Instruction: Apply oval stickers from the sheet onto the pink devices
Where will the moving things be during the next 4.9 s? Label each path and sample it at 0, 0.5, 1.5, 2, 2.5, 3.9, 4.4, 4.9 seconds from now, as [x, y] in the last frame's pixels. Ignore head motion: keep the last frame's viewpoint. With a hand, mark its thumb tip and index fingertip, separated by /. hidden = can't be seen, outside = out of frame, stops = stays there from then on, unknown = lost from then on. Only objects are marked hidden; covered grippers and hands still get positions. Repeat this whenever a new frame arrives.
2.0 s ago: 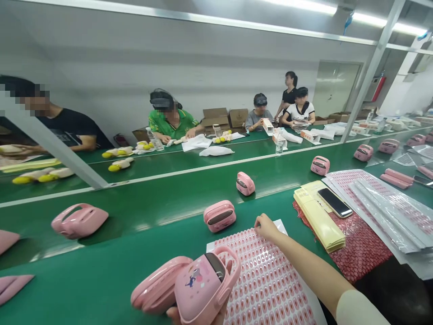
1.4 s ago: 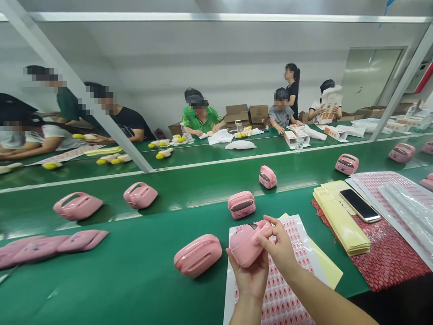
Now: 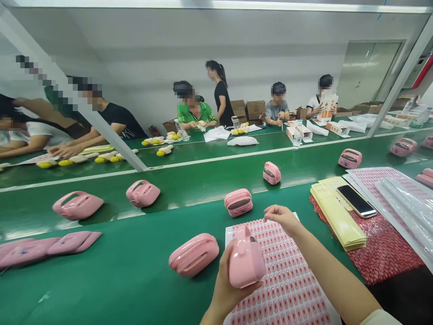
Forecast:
pink device with handle: [246, 259] [260, 260] [264, 271] [285, 195] [291, 170] stops
pink device with handle: [271, 172] [271, 172] [271, 172] [271, 172] [230, 177] [262, 175] stops
pink device with handle: [238, 202] [238, 202] [238, 202] [238, 202] [238, 202] hidden hidden [243, 250]
left hand: [255, 282]/[230, 245] [264, 287]/[250, 245] [268, 308]/[250, 250] [255, 247]/[256, 242] [255, 250]/[259, 252] unknown
right hand: [262, 217]/[266, 222] [256, 248]/[263, 250] [265, 241]/[260, 242] [277, 189]/[283, 192] [231, 176]/[233, 175] [323, 188]/[326, 187] [324, 185]/[326, 184] [322, 184]/[323, 184]

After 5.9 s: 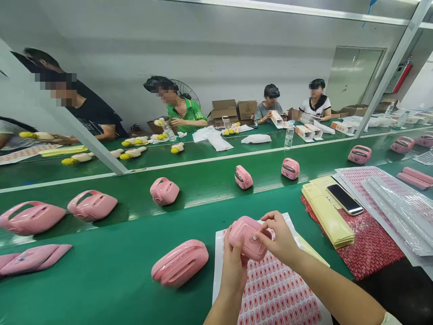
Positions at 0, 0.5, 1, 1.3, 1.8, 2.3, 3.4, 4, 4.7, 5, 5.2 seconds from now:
pink device with handle: [248, 238] [230, 253] [204, 283] [210, 278] [231, 252] [234, 252] [214, 270] [247, 269] [249, 271] stops
left hand: [240, 232]/[237, 226] [211, 249]/[216, 235] [170, 296]/[187, 269] [176, 296]/[203, 255] [206, 260]/[222, 240] [212, 258]/[230, 239] [187, 284]/[200, 255] [253, 292]/[240, 251] stops
right hand: [255, 234]/[257, 237] [311, 183]/[310, 188] [275, 205]/[274, 203] [250, 218]/[251, 219] [240, 247]/[245, 250] [245, 246]/[245, 253] [253, 225]/[252, 223] [242, 259]/[247, 261] [249, 259]/[250, 263] [251, 270]/[246, 241] [246, 278]/[243, 229]

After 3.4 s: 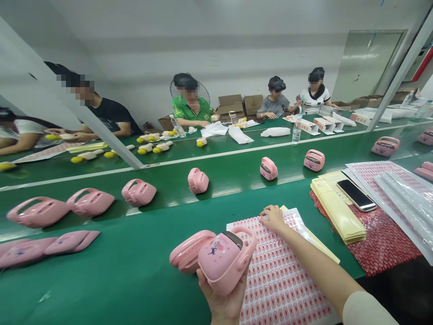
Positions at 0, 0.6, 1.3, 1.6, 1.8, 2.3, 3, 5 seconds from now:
pink device with handle: [226, 259] [258, 260] [260, 263] [258, 263] [261, 265] [266, 266] [250, 180] [255, 168]
left hand: [202, 271]/[213, 244] [263, 280]/[251, 242] [265, 281]/[251, 244] [265, 279]/[251, 243] [266, 282]/[252, 245] [271, 293]/[259, 249] [250, 222]/[253, 220] unknown
right hand: [261, 218]/[260, 217] [252, 250]/[258, 251] [260, 250]/[261, 253] [261, 260]/[256, 233] [256, 268]/[253, 221] [258, 235]/[255, 231] [252, 179]/[256, 178] unknown

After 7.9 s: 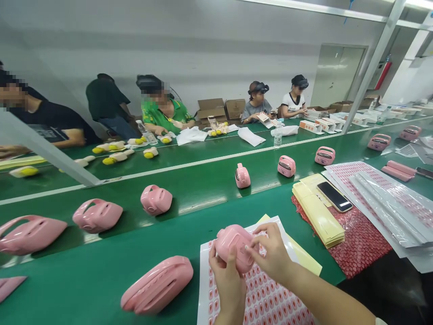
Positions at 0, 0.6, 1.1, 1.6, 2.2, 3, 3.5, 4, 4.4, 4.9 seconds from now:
pink device with handle: [235, 248] [216, 273] [197, 297] [209, 272] [221, 260] [218, 264] [193, 287] [206, 294] [232, 291] [235, 289]

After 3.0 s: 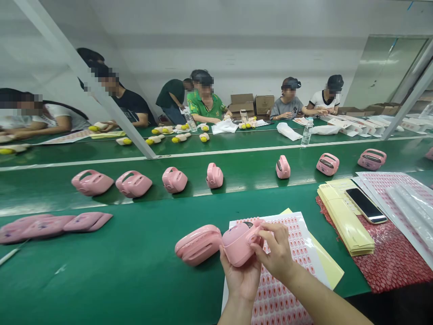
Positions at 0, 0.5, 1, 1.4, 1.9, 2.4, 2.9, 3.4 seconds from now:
pink device with handle: [242, 242] [223, 253] [231, 264] [255, 267] [262, 266] [267, 269] [259, 247] [253, 171]
left hand: [227, 244]/[242, 225] [200, 264]/[213, 238] [233, 291]/[206, 254] [250, 293]/[239, 256] [260, 288]/[250, 252] [262, 292]/[253, 256] [245, 273]/[252, 229] [250, 239]/[256, 229]
right hand: [252, 243]/[255, 234] [257, 221]/[254, 213] [257, 214]/[255, 219] [249, 255]/[253, 259] [255, 256]/[256, 258] [253, 263]/[251, 224] [270, 234]/[280, 235] [254, 167]/[256, 168]

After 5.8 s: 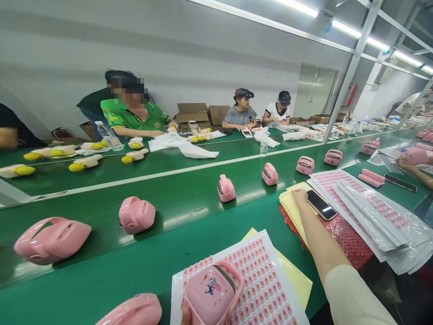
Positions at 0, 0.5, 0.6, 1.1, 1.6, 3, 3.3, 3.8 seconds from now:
pink device with handle: hidden [211, 296] [213, 290] [217, 278] [218, 279] [187, 324] [194, 317] [197, 292]
sheet of pink oval stickers: [244, 285] [244, 285] [244, 285] [244, 285] [244, 285] [244, 285] [247, 322] outside
right hand: [291, 189]/[292, 188] [287, 183]/[286, 188] [272, 196]/[272, 202] [223, 276]/[230, 276] [225, 274]/[230, 276] [289, 195]/[290, 192] [259, 239]/[256, 236] outside/[262, 315]

